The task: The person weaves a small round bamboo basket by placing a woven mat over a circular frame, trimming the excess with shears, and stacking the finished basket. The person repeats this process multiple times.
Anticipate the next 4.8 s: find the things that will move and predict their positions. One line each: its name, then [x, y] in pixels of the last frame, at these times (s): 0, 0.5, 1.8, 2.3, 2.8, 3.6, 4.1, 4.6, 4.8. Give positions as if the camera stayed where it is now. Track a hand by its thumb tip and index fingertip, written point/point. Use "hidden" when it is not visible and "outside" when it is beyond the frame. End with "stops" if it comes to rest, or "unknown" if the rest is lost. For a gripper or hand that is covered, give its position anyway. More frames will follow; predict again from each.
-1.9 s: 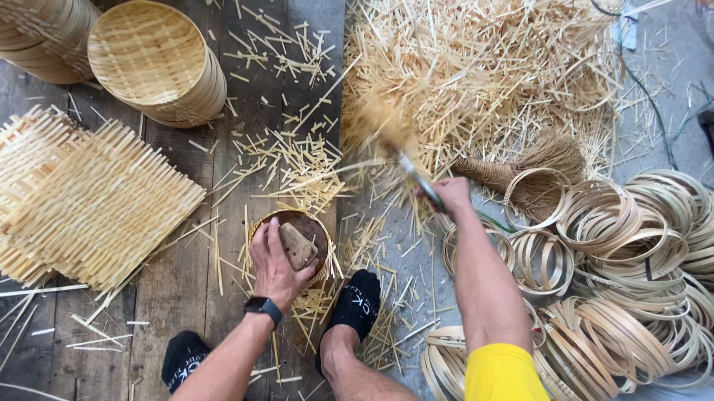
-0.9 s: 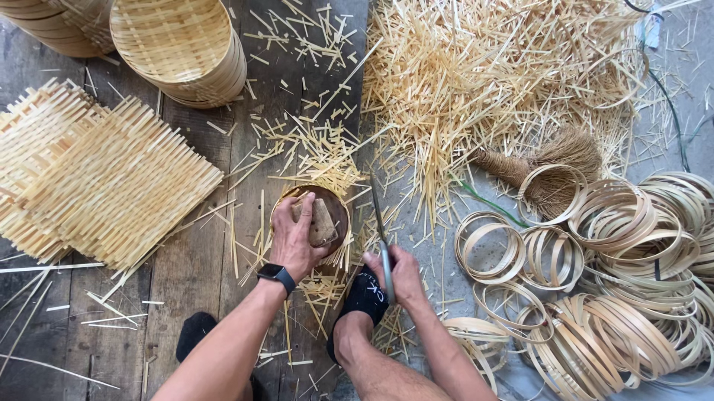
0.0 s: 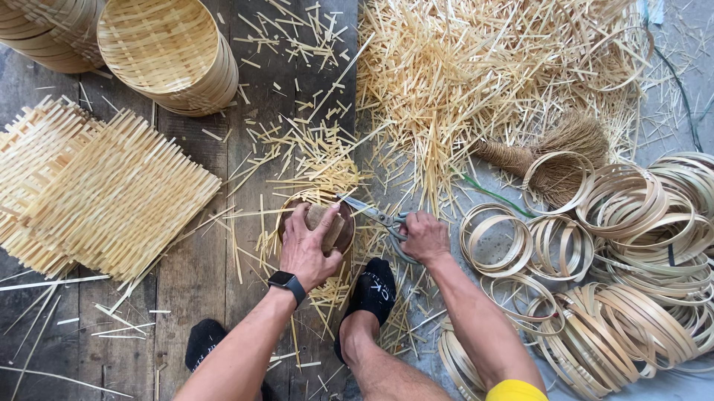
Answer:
metal shears: [382, 218] [376, 217] [372, 216] [371, 215] [367, 214] [373, 213] [415, 197] stops
small round bamboo basket: [317, 226] [317, 230] [311, 229] [309, 227] [313, 231] [312, 241] [315, 243] [315, 250] [316, 250]
round wooden mold with block handle: [322, 225] [323, 229] [316, 230] [313, 229] [318, 232] [317, 245] [319, 244] [314, 255] [314, 256]
left hand: [332, 254]/[336, 206] [328, 255]/[322, 199] [320, 265]/[325, 208] [331, 248]/[293, 195] [324, 255]/[314, 201] [320, 271]/[339, 229] [321, 277]/[320, 223] [317, 215]/[310, 210] [316, 212]/[309, 208]
right hand: [400, 225]/[410, 227] [397, 225]/[406, 220] [394, 221]/[402, 220] [387, 230]/[403, 220] [377, 231]/[394, 218] [386, 226]/[398, 218] [408, 219]/[423, 217] [345, 237]/[346, 236] [345, 235]/[349, 236]

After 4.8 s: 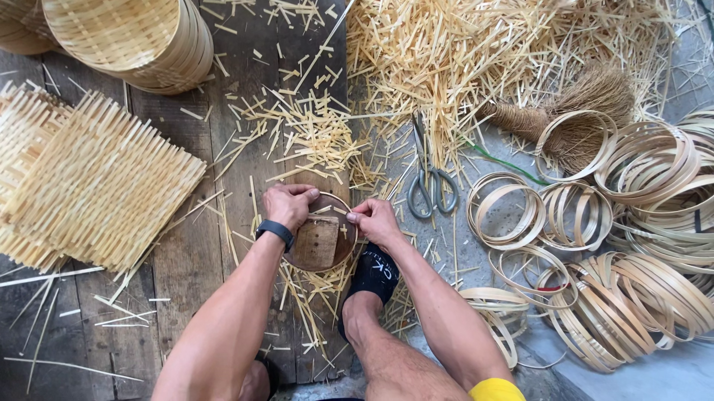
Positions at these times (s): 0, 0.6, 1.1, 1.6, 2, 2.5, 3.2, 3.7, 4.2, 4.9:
small round bamboo basket: [318, 232] [319, 236] [317, 215] [328, 211] [324, 211] [292, 219] [141, 14] outside outside outside
round wooden mold with block handle: [317, 237] [320, 239] [316, 215] [333, 229] [334, 231] [364, 239] [361, 246] [364, 242] [298, 220] [296, 207]
left hand: [315, 192]/[309, 189] [285, 229]/[283, 226] [299, 240]/[305, 238] [309, 242]/[307, 219] [313, 216]/[317, 204] [246, 209]/[247, 207] [140, 87]/[161, 74] [109, 52]/[131, 50] [266, 197]/[268, 190] [138, 217]/[132, 187]
right hand: [348, 215]/[352, 215] [351, 234]/[353, 232] [346, 234]/[346, 239] [353, 232]/[355, 215] [319, 243]/[345, 212] [385, 248]/[375, 219] [386, 249]/[371, 230] [393, 242]/[373, 231] [337, 201]/[322, 203] [330, 222]/[326, 224]

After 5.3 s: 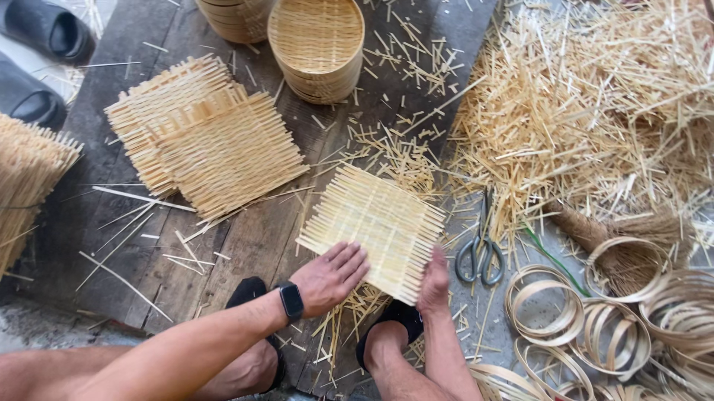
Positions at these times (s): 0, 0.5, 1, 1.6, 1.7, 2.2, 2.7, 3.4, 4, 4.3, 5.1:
curved bamboo rim strip: hidden hidden hidden [529, 322] [535, 320] [521, 323] [522, 320] [509, 297] outside outside [387, 367]
curved bamboo rim strip: hidden hidden hidden hidden hidden [544, 337] [627, 395] [551, 340] [545, 348] [542, 354] [542, 354]
left hand: [343, 278]/[365, 257] [339, 219]/[327, 204] [414, 337]/[425, 330] [408, 351]/[420, 349] [405, 344]/[423, 344] [496, 368]/[495, 344] [520, 345]/[519, 343] [491, 293]/[493, 288] [522, 300]/[478, 357] [429, 269]/[418, 339] [386, 228]/[372, 249]
right hand: [436, 252]/[414, 239] [406, 245]/[413, 236] [474, 253]/[496, 253] [494, 324]/[502, 318] [508, 327]/[514, 326] [540, 344]/[531, 337] [543, 371]/[550, 358] [543, 349]/[565, 338] [484, 394]/[491, 384] [429, 359]/[437, 353] [487, 283]/[463, 306]

